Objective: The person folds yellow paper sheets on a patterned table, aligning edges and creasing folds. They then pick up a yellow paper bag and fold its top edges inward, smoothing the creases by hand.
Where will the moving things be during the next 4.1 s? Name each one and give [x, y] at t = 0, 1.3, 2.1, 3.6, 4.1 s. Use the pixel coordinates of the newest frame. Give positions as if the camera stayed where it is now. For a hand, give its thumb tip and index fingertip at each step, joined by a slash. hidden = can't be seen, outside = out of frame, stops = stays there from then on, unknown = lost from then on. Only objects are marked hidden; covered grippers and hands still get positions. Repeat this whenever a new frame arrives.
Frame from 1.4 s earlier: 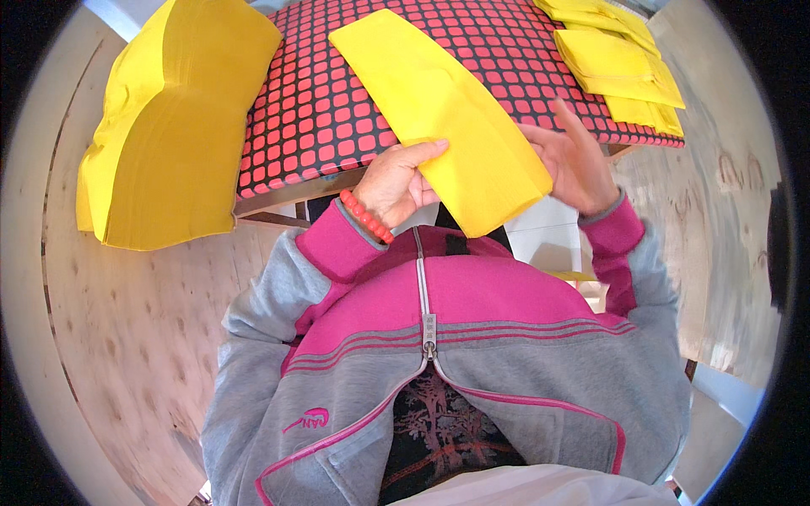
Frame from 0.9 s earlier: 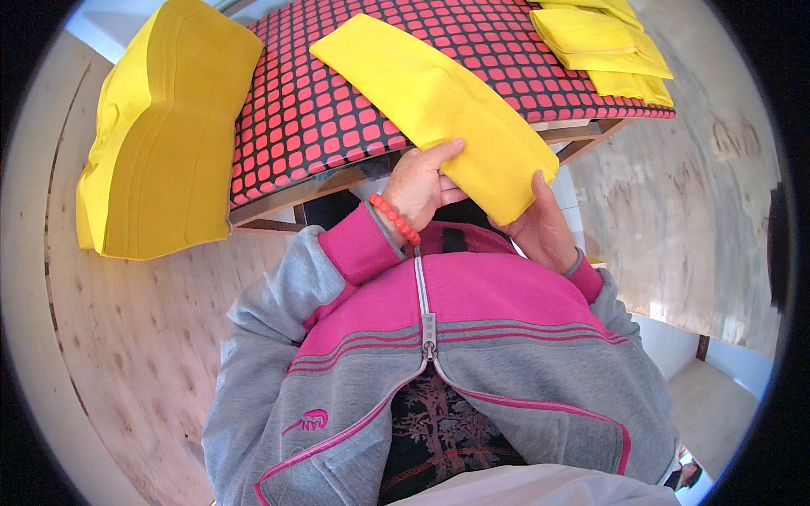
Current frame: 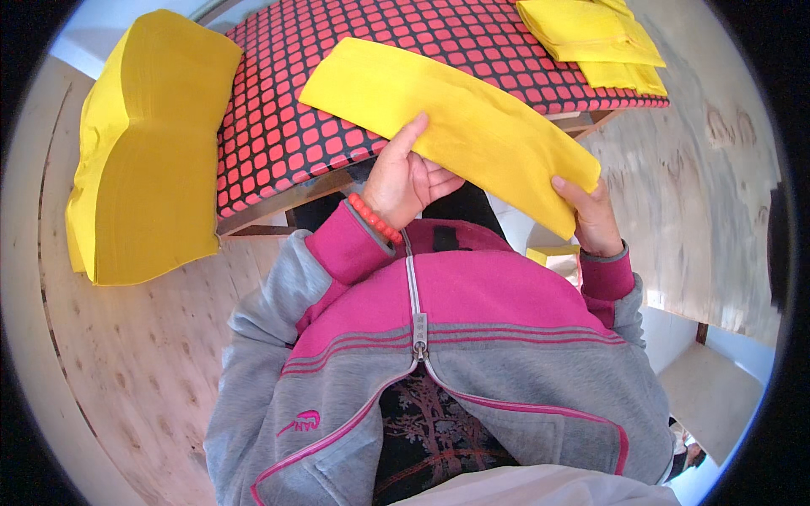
folded yellow sheet: [456, 123] [564, 31] [640, 1] [623, 21] [623, 21]
left hand: [418, 113]/[453, 122] [426, 95]/[464, 105] [402, 123]/[426, 114] [398, 125]/[418, 117] [373, 126]/[395, 124]
right hand: [556, 180]/[549, 152] [630, 68]/[622, 43] [672, 36]/[671, 31] [670, 93]/[665, 101] [634, 108]/[622, 102]

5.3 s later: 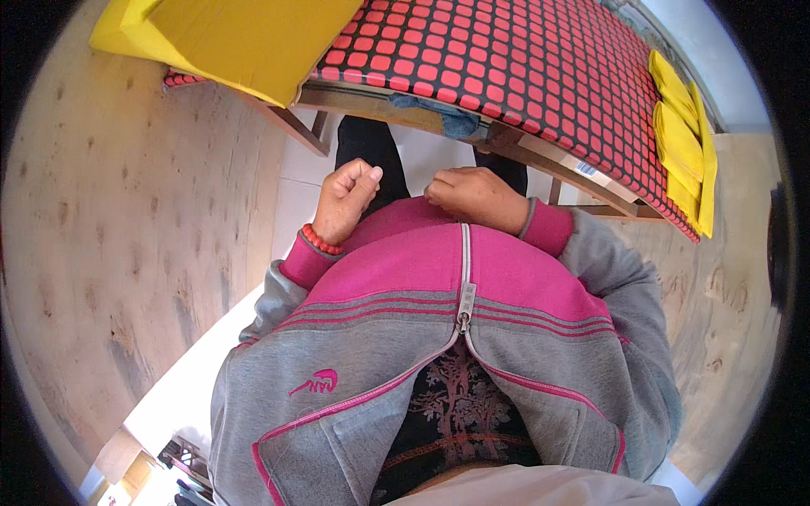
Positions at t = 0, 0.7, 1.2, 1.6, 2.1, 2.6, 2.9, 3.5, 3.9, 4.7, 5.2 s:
flat yellow bag with handles: [133, 23] [133, 23] [133, 23] [133, 23] outside outside outside [181, 48] [168, 38] outside outside
left hand: [376, 170]/[371, 191] [369, 167]/[367, 182] [290, 154]/[297, 163] [94, 104]/[102, 72] [114, 26]/outside [135, 43]/outside [136, 49]/outside [128, 40]/outside [122, 38]/outside [126, 17]/outside [135, 26]/outside
right hand: [434, 203]/[434, 196] [445, 92]/[454, 79] [443, 99]/[448, 84] [408, 135]/[430, 122] [212, 91]/outside [204, 77]/outside [207, 72]/outside [360, 128]/[336, 87] [428, 115]/[430, 105] [326, 82]/[323, 53] outside

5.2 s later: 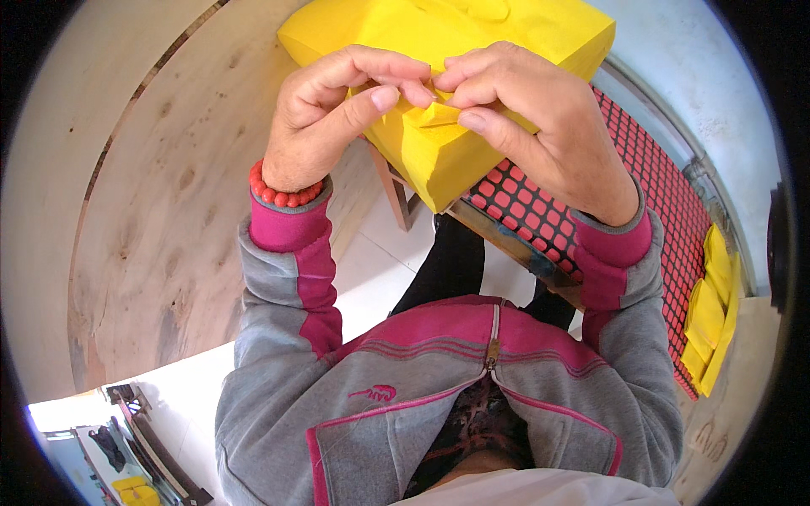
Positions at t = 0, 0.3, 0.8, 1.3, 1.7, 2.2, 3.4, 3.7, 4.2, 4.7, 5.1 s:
flat yellow bag with handles: [449, 28] [445, 27] [447, 27] [445, 26] [446, 25] [448, 24] [451, 21] [447, 20] [451, 37] [353, 64] [376, 53]
left hand: [386, 94]/[420, 76] [389, 102]/[417, 91] [387, 101]/[411, 95] [391, 104]/[415, 96] [402, 102]/[419, 93] [399, 97]/[417, 91] [404, 86]/[411, 89] [402, 87]/[411, 85] [411, 88]/[431, 75] [343, 44]/[341, 31] [366, 44]/[355, 39]
right hand: [475, 118]/[467, 102] [474, 107]/[468, 94] [467, 108]/[464, 99] [473, 113]/[473, 107] [473, 102]/[470, 97] [474, 100]/[470, 95] [460, 108]/[460, 96] [457, 122]/[464, 98] [567, 108]/[567, 92] [495, 291]/[496, 286] [544, 229]/[552, 216]

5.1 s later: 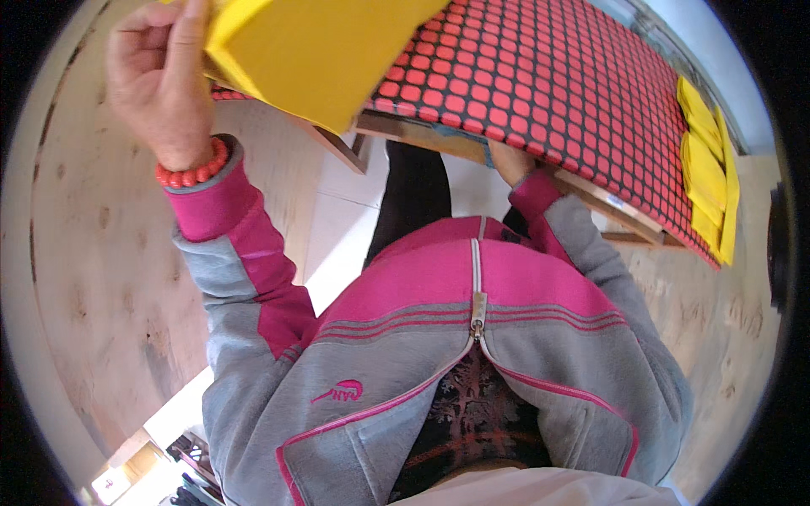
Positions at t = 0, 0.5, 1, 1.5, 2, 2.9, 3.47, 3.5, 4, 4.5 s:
flat yellow bag with handles: [230, 18] outside outside outside outside outside outside outside [225, 49] [217, 40]
left hand: [178, 16]/[166, 19] [208, 33]/[236, 9] [208, 43]/[242, 15] [195, 71]/[234, 20] [199, 60]/[225, 12] [197, 28]/[216, 17] [200, 29]/[212, 16] [199, 29]/[212, 16] [172, 39]/[169, 24] [169, 24]/[145, 24]
right hand: [490, 119]/[494, 104] [477, 142]/[489, 116] [445, 102]/[461, 35] [319, 115]/[272, 6] [290, 102]/[256, 0] [278, 83]/[263, 0] [292, 76]/[278, 1] [290, 76]/[275, 1] [396, 267]/[398, 250] [474, 130]/[477, 118]

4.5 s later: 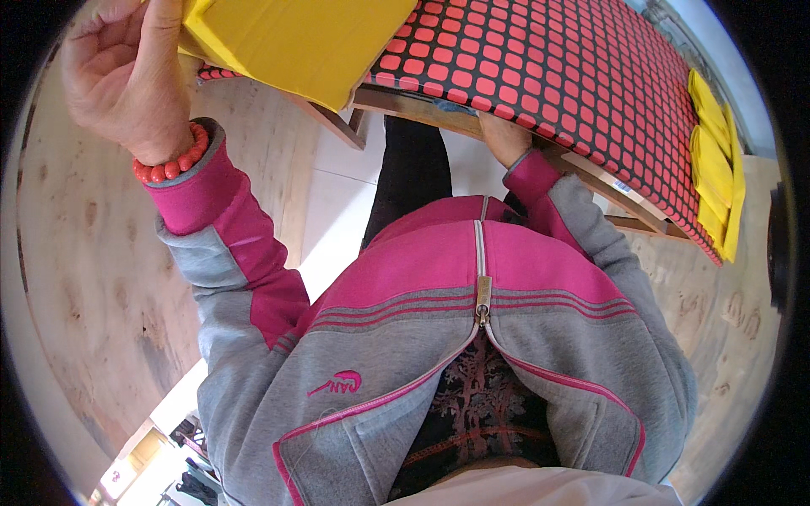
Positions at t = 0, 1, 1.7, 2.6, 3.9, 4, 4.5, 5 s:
flat yellow bag with handles: [200, 15] outside outside outside outside outside outside [208, 18]
left hand: [147, 5]/[122, 8] [208, 33]/outside [234, 27]/outside [131, 35]/outside [189, 2]/outside outside [183, 4]/outside [177, 2]/outside
right hand: [478, 106]/[482, 95] [426, 131]/[462, 89] outside [354, 2]/outside [277, 56]/outside [268, 58]/outside [326, 4]/outside [468, 187]/[464, 172]

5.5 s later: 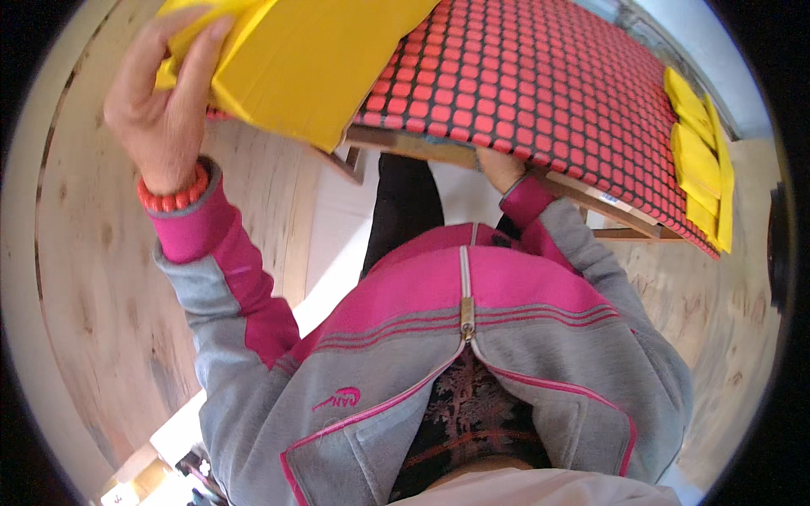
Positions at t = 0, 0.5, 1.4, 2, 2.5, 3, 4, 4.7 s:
flat yellow bag with handles: [228, 19] outside outside outside outside outside [212, 51] outside
left hand: [203, 32]/[197, 17] [186, 44]/[178, 44] [225, 48]/outside [227, 7]/[225, 4] [199, 62]/[223, 51] [185, 93]/[220, 43] [181, 67]/[212, 30] [185, 73]/[224, 36]
right hand: [475, 129]/[480, 116] [449, 186]/[452, 182] outside outside [283, 43]/[279, 5] [265, 109]/[245, 28] [468, 120]/[474, 102] [327, 160]/[301, 45]

